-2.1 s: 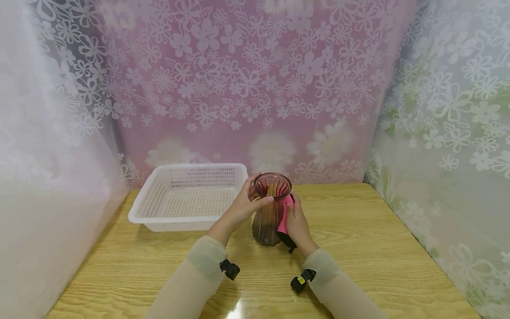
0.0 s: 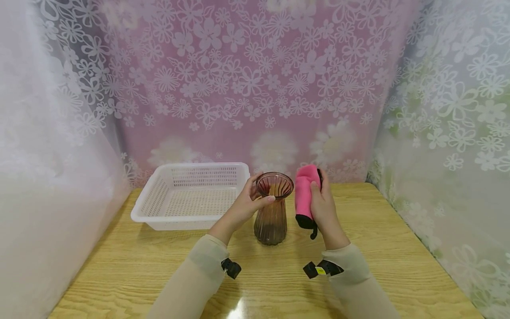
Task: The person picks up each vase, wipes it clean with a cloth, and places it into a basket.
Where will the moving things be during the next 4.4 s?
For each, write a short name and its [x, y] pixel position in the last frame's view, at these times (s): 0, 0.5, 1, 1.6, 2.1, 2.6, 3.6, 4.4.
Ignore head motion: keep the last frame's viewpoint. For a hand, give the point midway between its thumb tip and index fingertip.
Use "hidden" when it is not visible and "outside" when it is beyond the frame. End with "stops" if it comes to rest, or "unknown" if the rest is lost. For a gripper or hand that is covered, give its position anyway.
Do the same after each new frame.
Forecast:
pink cloth with black trim: [306, 197] [304, 193] [297, 192] [292, 193] [289, 197] [286, 203] [287, 220] [291, 227]
right hand: [322, 172] [324, 172] [319, 177] [313, 178] [307, 179] [301, 182] [298, 195] [297, 202]

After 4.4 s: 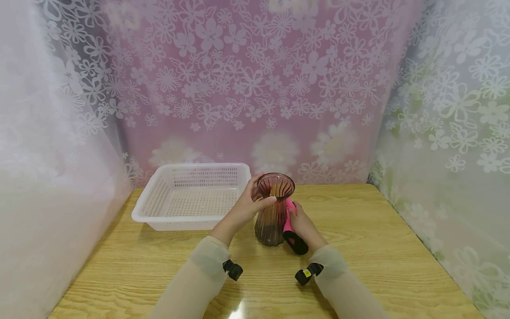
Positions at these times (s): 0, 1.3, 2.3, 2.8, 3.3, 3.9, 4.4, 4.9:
pink cloth with black trim: [292, 228] [306, 209] [305, 198] [302, 191] [296, 190] [290, 197] [287, 206] [288, 217]
right hand: [298, 203] [317, 185] [320, 173] [322, 171] [317, 174] [307, 179] [301, 183] [299, 192]

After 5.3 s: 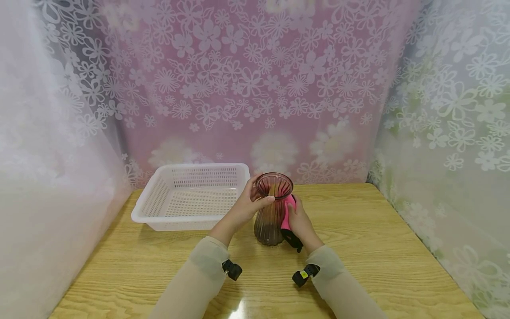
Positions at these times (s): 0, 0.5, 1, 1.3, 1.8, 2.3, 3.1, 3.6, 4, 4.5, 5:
pink cloth with black trim: [288, 222] [290, 226] [295, 225] [297, 220] [302, 214] [304, 209] [306, 205] [308, 201] [309, 196] [306, 194] [299, 193]
right hand: [297, 196] [297, 201] [300, 203] [305, 199] [312, 191] [316, 185] [318, 181] [323, 177] [326, 173] [324, 172] [316, 172]

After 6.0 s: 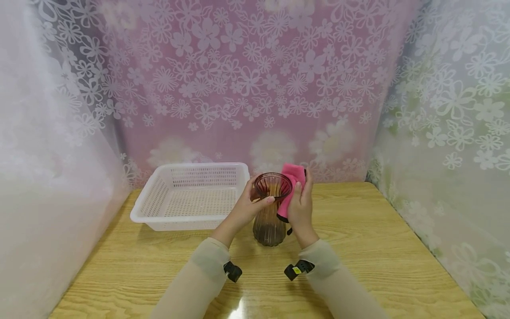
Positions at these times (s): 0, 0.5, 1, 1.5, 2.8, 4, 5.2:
pink cloth with black trim: [291, 191] [285, 199] [284, 209] [286, 217] [296, 218] [305, 194] [294, 193]
right hand: [308, 173] [298, 179] [295, 184] [294, 191] [307, 196] [323, 172] [315, 176]

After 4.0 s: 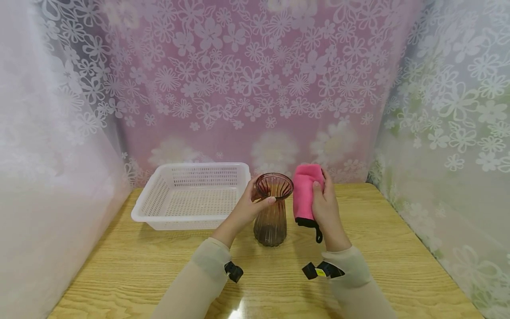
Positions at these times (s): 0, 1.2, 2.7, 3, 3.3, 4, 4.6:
pink cloth with black trim: [306, 194] [295, 193] [286, 210] [287, 213] [287, 217] [290, 223] [294, 222]
right hand: [324, 173] [316, 177] [300, 187] [299, 190] [298, 194] [296, 198] [299, 199]

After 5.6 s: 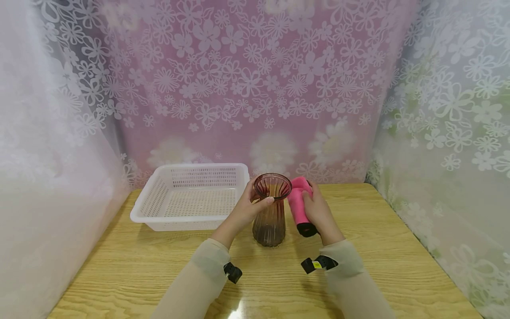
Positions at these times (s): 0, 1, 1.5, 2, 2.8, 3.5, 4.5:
pink cloth with black trim: [300, 206] [302, 193] [294, 192] [291, 190] [285, 199] [286, 214] [290, 224]
right hand: [311, 184] [318, 171] [314, 173] [310, 173] [296, 179] [293, 187] [289, 201]

